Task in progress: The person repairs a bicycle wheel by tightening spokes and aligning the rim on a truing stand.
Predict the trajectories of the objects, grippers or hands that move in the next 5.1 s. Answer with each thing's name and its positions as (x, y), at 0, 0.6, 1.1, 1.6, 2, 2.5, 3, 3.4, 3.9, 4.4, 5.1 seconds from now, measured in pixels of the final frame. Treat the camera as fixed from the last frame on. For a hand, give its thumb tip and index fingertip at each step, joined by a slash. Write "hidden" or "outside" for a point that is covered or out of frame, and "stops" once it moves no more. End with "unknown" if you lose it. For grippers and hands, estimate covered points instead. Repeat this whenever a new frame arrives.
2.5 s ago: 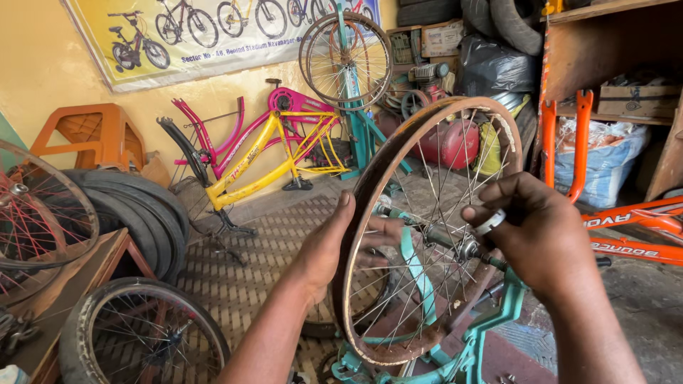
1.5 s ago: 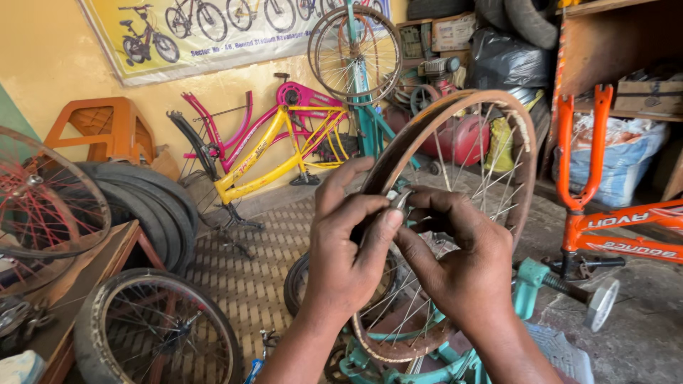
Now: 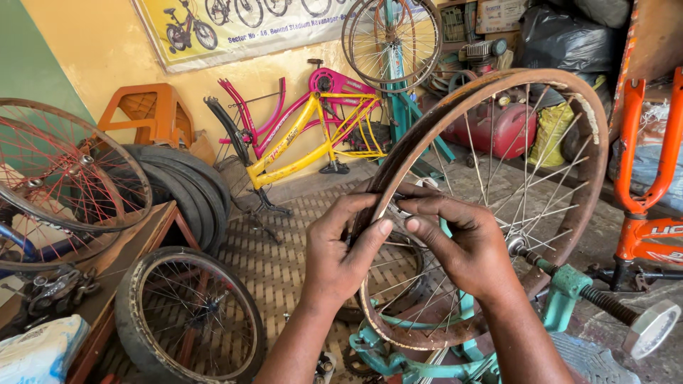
rusty spoked bicycle wheel: (478, 211) (475, 211) (477, 213) (475, 212) (475, 211) (472, 214) (476, 211) (488, 215) (475, 214) (468, 222) (466, 224)
round silver spoke wrench: (396, 215) (394, 211) (402, 210) (397, 220) (401, 217) (393, 223) (395, 219) (396, 227) (389, 231) (473, 233) (469, 238)
left hand: (387, 222)/(380, 203) (382, 220)/(361, 177) (389, 220)/(370, 177) (384, 224)/(387, 195) (379, 221)/(385, 225) (362, 212)/(378, 213) (368, 212)/(370, 198) (364, 216)/(365, 202) (361, 212)/(377, 228) (362, 210)/(378, 226) (370, 218)/(390, 221)
right hand: (409, 225)/(403, 210) (403, 216)/(399, 205) (391, 228)/(413, 193) (389, 231)/(405, 195) (407, 218)/(405, 210) (396, 239)/(398, 201) (387, 240)/(396, 205) (401, 226)/(399, 202) (382, 252)/(386, 211) (473, 230)/(463, 244) (463, 252)/(460, 246)

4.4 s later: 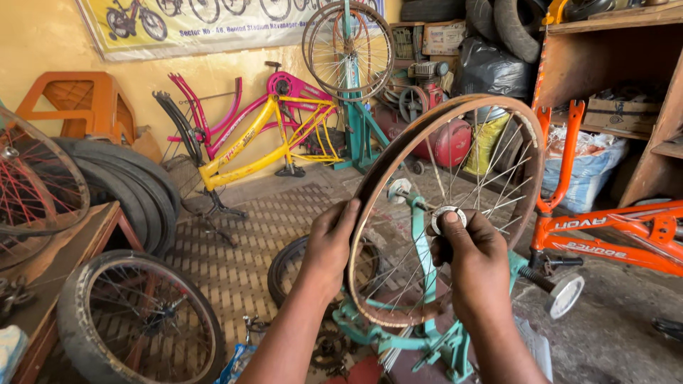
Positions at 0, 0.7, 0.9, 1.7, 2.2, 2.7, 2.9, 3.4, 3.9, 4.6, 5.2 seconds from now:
rusty spoked bicycle wheel: (444, 211) (423, 222) (418, 217) (408, 178) (403, 171) (419, 193) (430, 197) (439, 196) (450, 192) stops
left hand: (354, 201)/(366, 216) (356, 210)/(373, 213) (393, 230)/(399, 204) (435, 199)/(427, 190) (426, 206)/(422, 166) (446, 190)/(462, 173) (461, 204)/(477, 199) (455, 210)/(463, 209) (434, 210)/(449, 206) (407, 182)/(417, 181) (423, 211)/(435, 204)
right hand: (449, 217)/(440, 229) (439, 236)/(436, 231) (490, 220)/(489, 211) (453, 197)/(469, 159) (451, 174)/(458, 173) (510, 176)/(516, 166) (490, 204)/(497, 182) (493, 216)/(495, 176) (477, 223)/(472, 192) (483, 229)/(472, 214) (494, 220)/(490, 211)

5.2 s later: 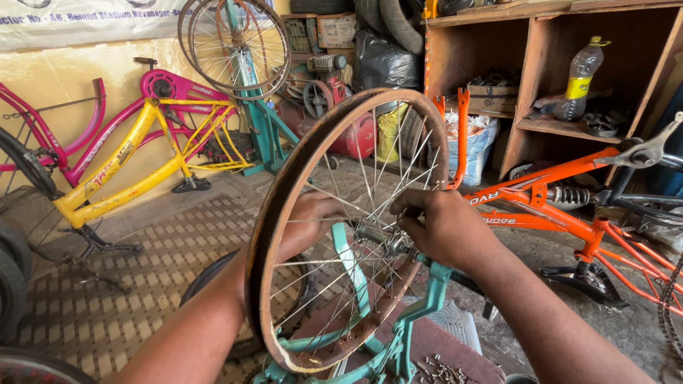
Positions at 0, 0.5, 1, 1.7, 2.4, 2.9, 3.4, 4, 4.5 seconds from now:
rusty spoked bicycle wheel: (348, 230) (344, 234) (327, 245) (313, 248) stops
bundle of silver spokes: (337, 368) (337, 368) (337, 368) (273, 287) (204, 200) (158, 138) (68, 154) (90, 191) (177, 219)
single silver spoke: hidden hidden hidden hidden hidden hidden hidden (334, 52) (427, 11)
left hand: (331, 224)/(343, 214) (345, 223)/(358, 216) (319, 225)/(313, 207) (332, 336)/(326, 334) (234, 216)/(243, 210) (250, 194)/(252, 168) (246, 199)/(239, 168) (234, 212)/(228, 181) (241, 237)/(236, 217)
right hand: (403, 224)/(398, 214) (408, 237)/(404, 226) (481, 247)/(481, 225) (524, 206)/(538, 201) (432, 91)/(428, 80) (281, 85)/(289, 54) (279, 83)/(292, 59) outside outside

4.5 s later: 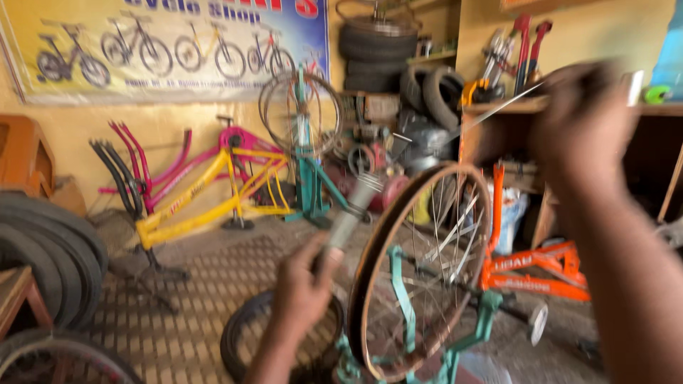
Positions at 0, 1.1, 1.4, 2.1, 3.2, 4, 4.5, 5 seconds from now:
rusty spoked bicycle wheel: (420, 271) (403, 257) (427, 253) (443, 252) (442, 251) (428, 253) (438, 252) (440, 255)
bundle of silver spokes: (346, 224) (388, 383) stops
single silver spoke: (493, 111) (515, 245) (505, 245) (494, 251) (469, 262) (440, 248) (422, 252) (423, 251)
left hand: (337, 251)/(330, 236) (354, 319)/(369, 333) (348, 279)/(360, 281) (388, 282)/(402, 283) (396, 252)/(403, 235) (326, 235)/(326, 225) (356, 257)/(357, 240) (408, 251)/(417, 243)
right hand: (564, 73)/(561, 75) (570, 234)/(576, 240) (556, 233)/(565, 240) (537, 238)/(544, 244) (509, 278)/(511, 279) (464, 254)/(467, 242) (450, 250)/(447, 236) (453, 260)/(447, 242)

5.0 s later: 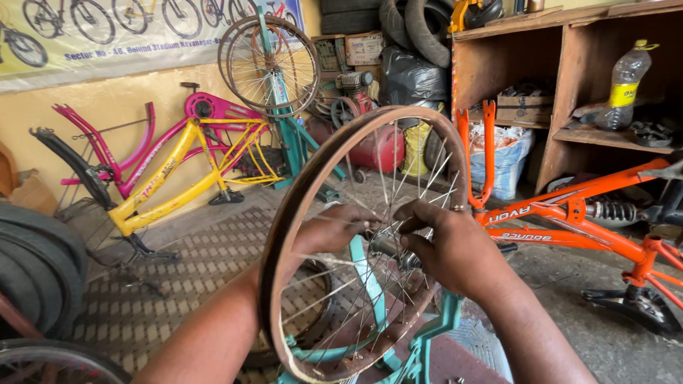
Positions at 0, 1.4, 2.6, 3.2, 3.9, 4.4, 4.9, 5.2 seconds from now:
rusty spoked bicycle wheel: (366, 245) (358, 246) (357, 240) (364, 245) (362, 237) (348, 250) (348, 249) (354, 247)
single silver spoke: (382, 228) (318, 275) (313, 238) hidden hidden hidden hidden hidden
left hand: (372, 228)/(383, 217) (279, 255)/(302, 223) (299, 188)/(300, 203) (266, 219)/(318, 209) (293, 237)/(334, 244) (289, 253)/(334, 250) (291, 246)/(331, 249) (288, 251)/(325, 248)
right hand: (407, 240)/(402, 217) (337, 280)/(332, 224) (333, 258)/(341, 218) (353, 239)/(351, 229) (608, 227)/(634, 229) (478, 374)/(472, 369) outside/(463, 382) (467, 376)/(467, 374)

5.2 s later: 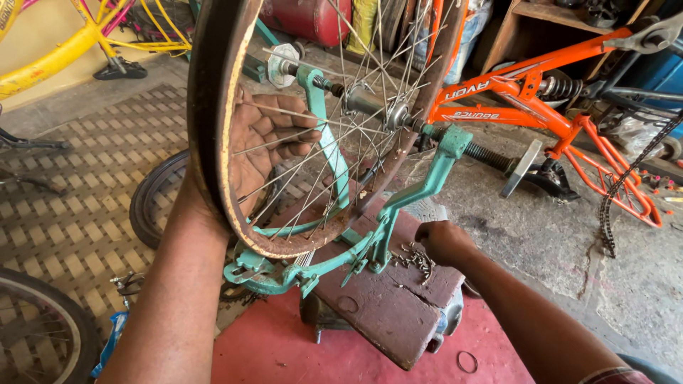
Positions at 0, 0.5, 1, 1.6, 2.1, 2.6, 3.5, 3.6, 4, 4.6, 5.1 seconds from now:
rusty spoked bicycle wheel: (329, 91) (325, 82) (323, 83) (318, 106) (312, 117) (293, 115) (302, 124) (302, 125) (301, 127) (313, 126) (296, 101)
left hand: (237, 92)/(286, 97) (234, 93)/(289, 98) (259, 103)/(287, 84) (308, 42)/(329, 16) outside/(308, 4) outside (298, 12)/outside (296, 9)/outside (305, 21)/outside (296, 3)/(332, 8) outside
right hand: (420, 240)/(419, 239) (419, 248)/(424, 247) (495, 168)/(505, 162) outside outside outside outside outside outside outside outside

